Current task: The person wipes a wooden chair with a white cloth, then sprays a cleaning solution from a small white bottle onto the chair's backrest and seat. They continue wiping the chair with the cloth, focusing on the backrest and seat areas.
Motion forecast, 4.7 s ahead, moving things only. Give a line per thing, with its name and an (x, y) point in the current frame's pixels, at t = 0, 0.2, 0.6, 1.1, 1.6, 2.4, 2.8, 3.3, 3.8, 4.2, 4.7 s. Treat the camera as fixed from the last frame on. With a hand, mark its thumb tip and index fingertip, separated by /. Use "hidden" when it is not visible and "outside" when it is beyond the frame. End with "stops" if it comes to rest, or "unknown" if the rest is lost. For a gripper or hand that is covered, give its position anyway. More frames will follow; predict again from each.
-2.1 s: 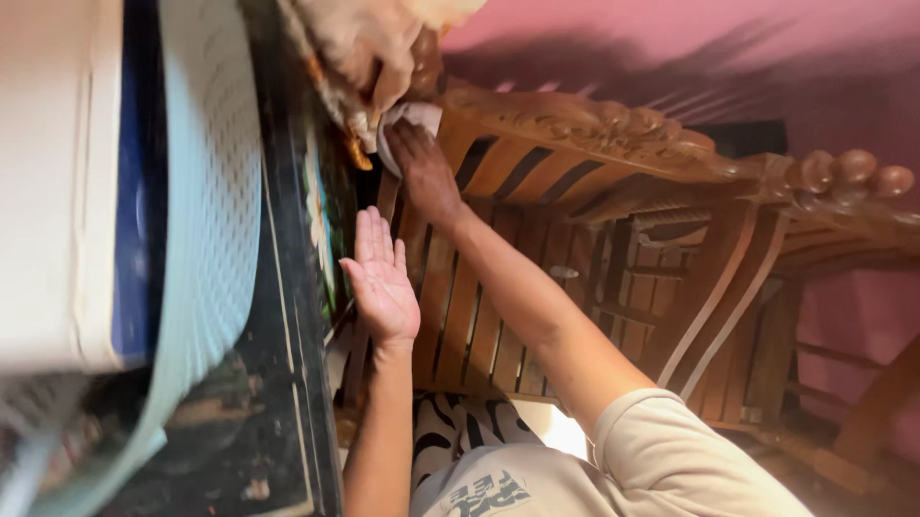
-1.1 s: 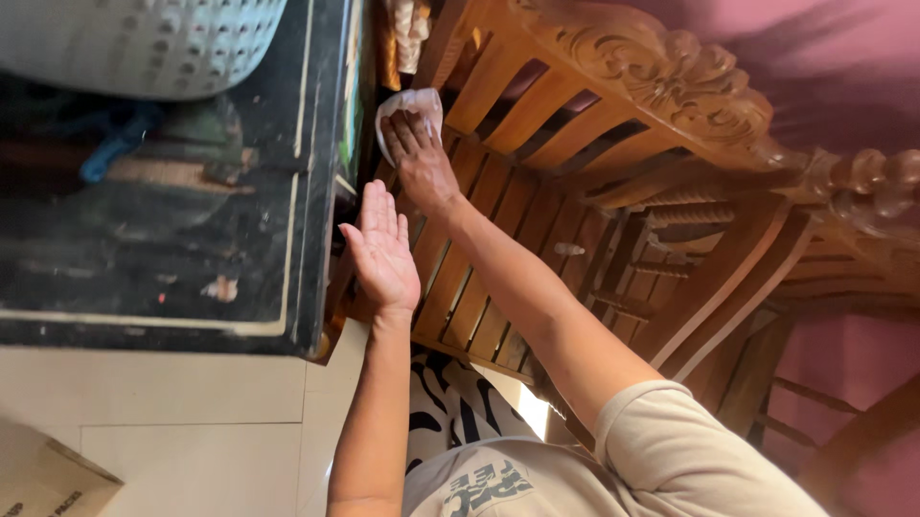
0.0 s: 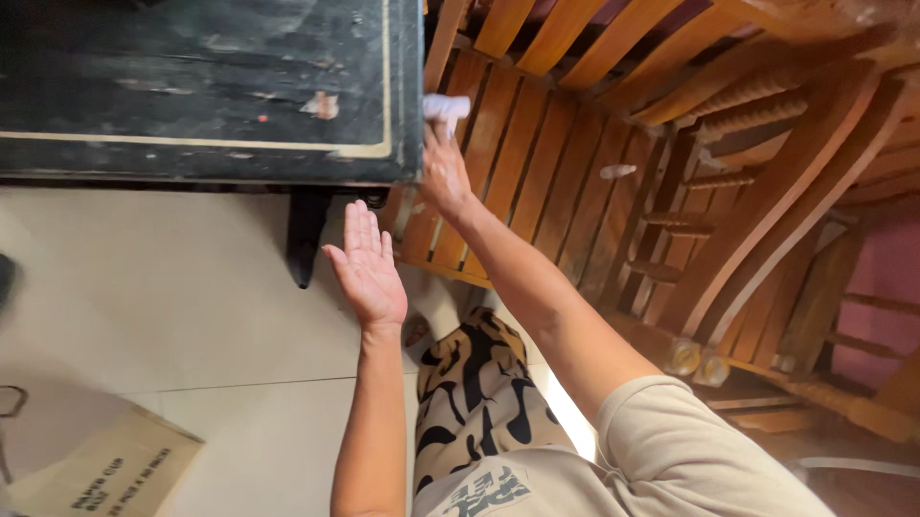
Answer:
white cloth: (444, 113) (398, 193) (391, 200) (392, 230) (394, 219) (438, 98) (458, 41) outside outside outside outside
left hand: (323, 249)/(352, 204) (298, 260)/(334, 208) (299, 274)/(330, 224) (308, 263)/(343, 216) (330, 246)/(363, 205) (378, 187)/(395, 150) (387, 158)/(411, 126) (410, 135)/(423, 112) (416, 134)/(421, 113) (419, 131)/(426, 109) (433, 107)/(440, 88)
right hand: (417, 160)/(412, 130) (380, 233)/(370, 204) (387, 236)/(367, 207) (375, 280)/(361, 251) (380, 249)/(381, 220) (428, 113)/(456, 91) (442, 58)/(482, 26) outside outside outside outside

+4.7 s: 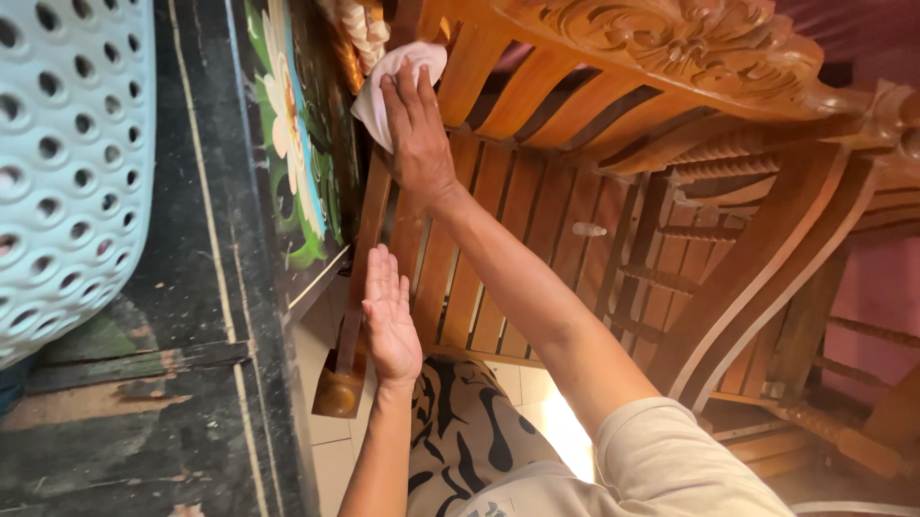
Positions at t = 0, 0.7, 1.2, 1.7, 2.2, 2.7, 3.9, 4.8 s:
white cloth: (398, 90) (404, 41) (392, 51) (376, 181) (377, 255) (361, 326) (368, 340) (355, 371)
left hand: (364, 304)/(375, 250) (356, 250)/(370, 184) (357, 272)/(371, 205) (333, 330)/(355, 261) (311, 382)/(319, 340) (271, 433)/(295, 368) (263, 447)/(288, 375) (345, 408)/(353, 346)
right hand: (402, 126)/(389, 76) (420, 60)/(409, 7) (426, 74)/(402, 32) (387, 211)/(378, 166) (360, 293)/(368, 256) (373, 355)/(362, 317) (370, 340)/(353, 345) (370, 344)/(353, 344)

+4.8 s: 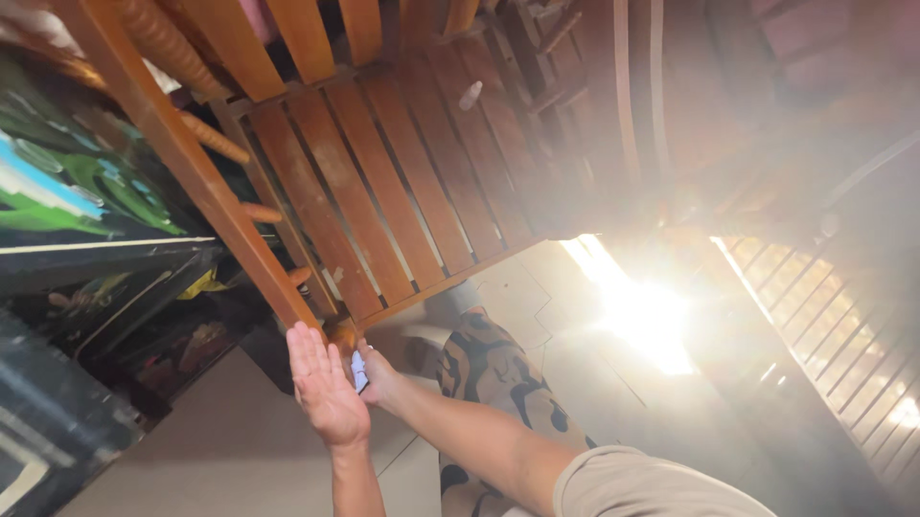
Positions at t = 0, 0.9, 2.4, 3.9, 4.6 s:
white cloth: (359, 371) (351, 331) (356, 405) (447, 422) (408, 311)
left hand: (297, 380)/(291, 331) (339, 347)/(318, 307) outside/(50, 398) (443, 417)/(447, 395) (376, 360)/(365, 342)
right hand: (358, 340)/(340, 349) (345, 347)/(338, 342) (522, 332)/(430, 259) (470, 470)/(436, 410) (414, 291)/(415, 253)

